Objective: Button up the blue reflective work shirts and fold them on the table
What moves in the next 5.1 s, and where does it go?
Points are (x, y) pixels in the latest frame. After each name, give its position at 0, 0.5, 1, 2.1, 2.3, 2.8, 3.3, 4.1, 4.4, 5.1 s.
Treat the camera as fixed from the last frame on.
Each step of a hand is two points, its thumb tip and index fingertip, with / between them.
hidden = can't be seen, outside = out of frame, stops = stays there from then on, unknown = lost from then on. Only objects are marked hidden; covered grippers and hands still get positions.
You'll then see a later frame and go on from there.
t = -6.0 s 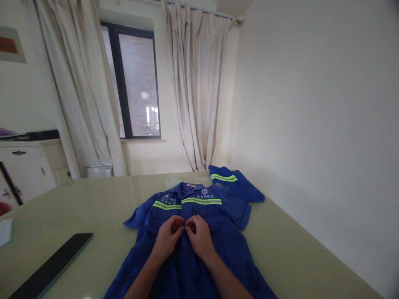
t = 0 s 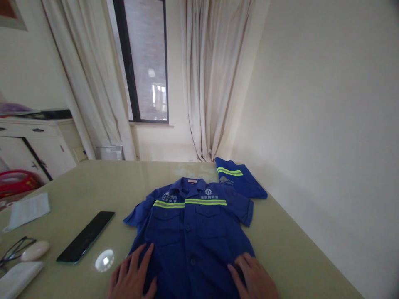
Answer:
blue reflective work shirt: (190, 241) (189, 231) (191, 220) (191, 220) (191, 221) (190, 221) (190, 223) (190, 224) (190, 225) (190, 234)
left hand: (148, 273)/(152, 247) (179, 220)/(184, 210) (183, 216)/(190, 208) (186, 210)/(191, 208) (187, 211)/(191, 210) (184, 210)/(189, 207) (185, 211)/(191, 209) (188, 208)/(191, 208) (188, 208)/(191, 208) (188, 210)/(187, 206)
right hand: (231, 266)/(233, 269) (189, 217)/(189, 216) (200, 213)/(197, 206) (193, 208)/(193, 206) (192, 209)/(193, 209) (193, 215)/(190, 209) (192, 220)/(189, 212) (190, 209)/(189, 211) stops

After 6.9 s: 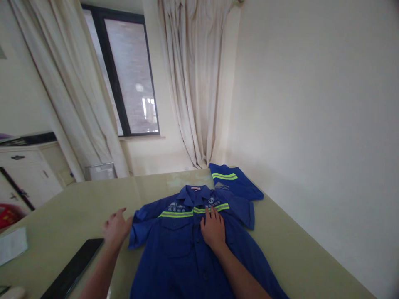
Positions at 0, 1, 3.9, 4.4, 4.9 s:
blue reflective work shirt: (196, 245) (187, 241) hidden (195, 249) (195, 245)
left hand: (138, 211)/(135, 204) (159, 230)/(156, 217) unknown
right hand: (204, 219)/(206, 208) (250, 203)/(245, 204) unknown

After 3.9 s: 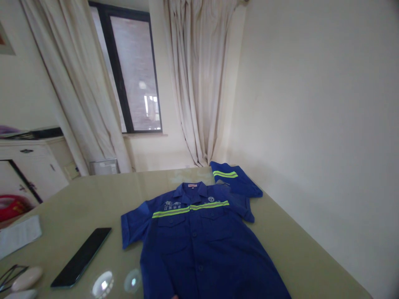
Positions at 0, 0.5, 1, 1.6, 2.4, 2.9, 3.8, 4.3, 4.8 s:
blue reflective work shirt: hidden (195, 241) (195, 238) (199, 234) (196, 233) (198, 231) (194, 240) (193, 235) (191, 231)

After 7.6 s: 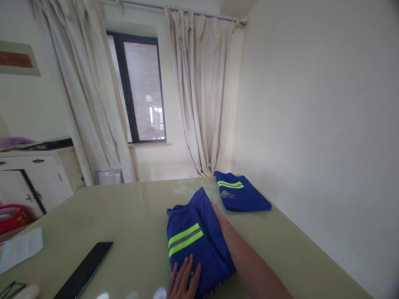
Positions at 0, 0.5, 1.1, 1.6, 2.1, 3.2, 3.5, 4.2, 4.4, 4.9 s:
blue reflective work shirt: hidden (203, 246) (203, 246) (214, 203) (239, 196) (239, 196) (239, 196) (235, 198) (211, 227) (205, 227)

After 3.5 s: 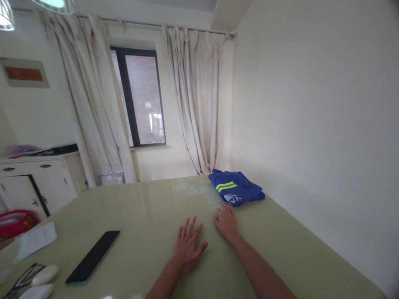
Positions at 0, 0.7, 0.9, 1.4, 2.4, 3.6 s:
blue reflective work shirt: (235, 189) (229, 188) (207, 213) (202, 216) (186, 220) (196, 241)
left hand: (206, 241)/(202, 223) (200, 232)/(196, 220) (183, 225)/(182, 213) (202, 245)/(200, 228) (149, 215)/(136, 216) (171, 245)/(169, 225)
right hand: (216, 214)/(216, 211) (210, 193)/(214, 182) (188, 234)/(185, 214) (216, 215)/(219, 209) (217, 221)/(221, 210) (222, 210)/(221, 209)

